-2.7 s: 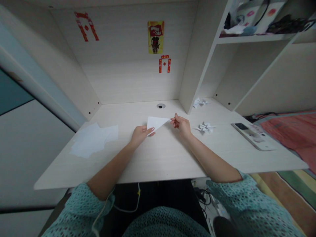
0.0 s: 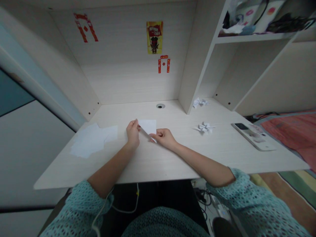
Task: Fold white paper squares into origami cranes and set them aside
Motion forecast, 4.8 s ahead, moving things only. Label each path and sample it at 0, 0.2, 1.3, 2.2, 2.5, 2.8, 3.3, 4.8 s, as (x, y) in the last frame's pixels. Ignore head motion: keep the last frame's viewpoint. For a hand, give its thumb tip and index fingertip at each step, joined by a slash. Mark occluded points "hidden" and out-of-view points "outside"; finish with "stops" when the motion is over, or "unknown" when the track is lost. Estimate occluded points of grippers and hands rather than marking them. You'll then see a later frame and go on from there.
white origami paper square: (149, 127) (149, 127) (154, 121) (154, 126) (154, 125) (155, 126) (160, 124) (156, 120)
left hand: (138, 120)/(139, 124) (137, 120)/(139, 124) (148, 122)/(150, 123) (149, 124)/(150, 128) (149, 122)/(152, 126) (150, 124)/(153, 126) (152, 127)/(152, 128) (149, 126)/(150, 125)
right hand: (150, 135)/(153, 141) (150, 135)/(153, 140) (156, 129)/(158, 135) (161, 124)/(159, 126) (159, 128)/(159, 128) (161, 124)/(161, 126) (170, 117)/(169, 121) (165, 123)/(164, 126)

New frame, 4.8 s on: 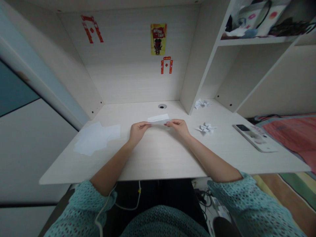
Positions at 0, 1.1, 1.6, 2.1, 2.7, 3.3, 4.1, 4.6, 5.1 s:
white origami paper square: (159, 120) (157, 129) (157, 129) (157, 130) (156, 129) (157, 127) stops
left hand: (152, 125)/(153, 125) (157, 127)/(154, 121) (156, 127)/(156, 122) (156, 127)/(156, 122) (155, 124)/(153, 120) (157, 125)/(153, 119) (158, 130)/(158, 133) stops
right hand: (167, 123)/(167, 125) (160, 127)/(162, 122) (161, 127)/(161, 122) (161, 127)/(161, 122) (157, 129)/(157, 132) (159, 127)/(160, 131) (162, 126)/(163, 126) (164, 124)/(164, 127) (165, 123)/(166, 126)

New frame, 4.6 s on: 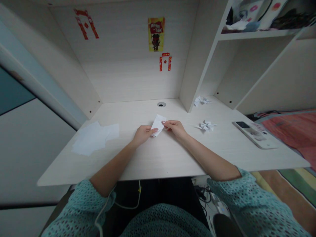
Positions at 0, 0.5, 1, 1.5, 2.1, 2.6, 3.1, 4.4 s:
white origami paper square: (158, 125) (158, 125) (155, 123) (158, 128) (153, 131) (147, 126) (148, 126) (154, 129)
left hand: (158, 130)/(157, 134) (158, 130)/(156, 134) (155, 126)/(155, 129) (159, 129)/(159, 126) (155, 124)/(155, 127) (150, 121)/(150, 122) (148, 120)/(149, 121) (159, 127)/(158, 126)
right hand: (163, 123)/(163, 126) (164, 121)/(165, 125) (167, 118)/(164, 122) (161, 125)/(162, 132) (156, 128)/(159, 134) (156, 130)/(158, 136) (156, 130)/(160, 136) (159, 127)/(159, 132)

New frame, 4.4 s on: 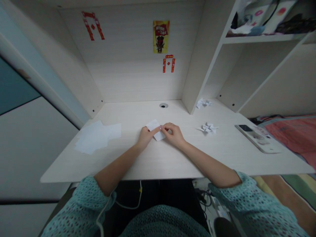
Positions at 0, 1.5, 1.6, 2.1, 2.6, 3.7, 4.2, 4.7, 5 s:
white origami paper square: (156, 130) (157, 126) (157, 126) (158, 124) (158, 126) (160, 120) (157, 128) stops
left hand: (161, 128)/(160, 126) (159, 127)/(158, 123) (160, 128)/(160, 125) (156, 125)/(156, 126) (153, 125)/(151, 128) (150, 122)/(154, 125) (158, 127)/(156, 120) stops
right hand: (161, 128)/(161, 132) (161, 130)/(159, 128) (160, 130)/(159, 130) (166, 123)/(167, 124) (165, 124)/(167, 127) (168, 121)/(168, 124) (163, 126)/(164, 122) (163, 126)/(162, 119) (163, 126)/(163, 119)

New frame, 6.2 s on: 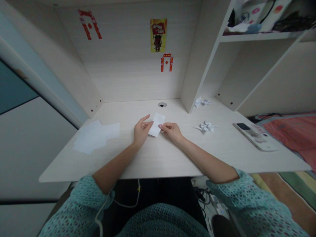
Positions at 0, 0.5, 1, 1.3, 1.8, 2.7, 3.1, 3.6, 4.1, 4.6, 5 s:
white origami paper square: (157, 125) (157, 125) (158, 126) (158, 125) (155, 123) (153, 129) (153, 129) (150, 128) (152, 128) (151, 127) (153, 125)
left hand: (154, 122)/(150, 116) (159, 131)/(158, 135) (159, 131)/(158, 136) (159, 131)/(158, 135) (158, 128)/(156, 131) (155, 124)/(155, 123) (154, 123)/(154, 123) (152, 122)/(152, 122) (152, 122)/(152, 122) (151, 121)/(151, 122) (157, 125)/(156, 120)
right hand: (159, 125)/(161, 130) (162, 124)/(161, 128) (164, 122)/(165, 124) (166, 120)/(168, 125) (164, 121)/(161, 125) (158, 126)/(161, 132) (157, 127)/(162, 133) (158, 128)/(164, 133) (160, 125)/(162, 130) (164, 123)/(162, 125) (156, 132)/(155, 124)

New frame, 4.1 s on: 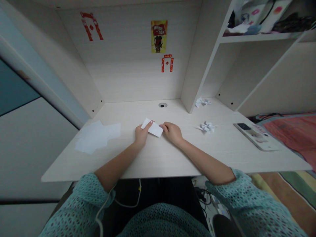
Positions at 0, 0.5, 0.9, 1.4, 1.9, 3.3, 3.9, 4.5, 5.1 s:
white origami paper square: (153, 128) (151, 127) (154, 125) (155, 126) (157, 124) (157, 117) (160, 120) (158, 123) (157, 123)
left hand: (153, 122)/(153, 122) (152, 122)/(152, 122) (158, 125)/(156, 120) (159, 129)/(158, 124) (153, 123)/(151, 126) (155, 127)/(151, 115) (155, 126)/(155, 126) (145, 119)/(146, 115) (152, 124)/(151, 122)
right hand: (161, 126)/(163, 130) (165, 123)/(163, 125) (156, 132)/(156, 125) (162, 126)/(159, 126) (167, 120)/(166, 122) (165, 123)/(162, 116) (168, 120)/(172, 111) (168, 120)/(167, 119) (169, 119)/(167, 116)

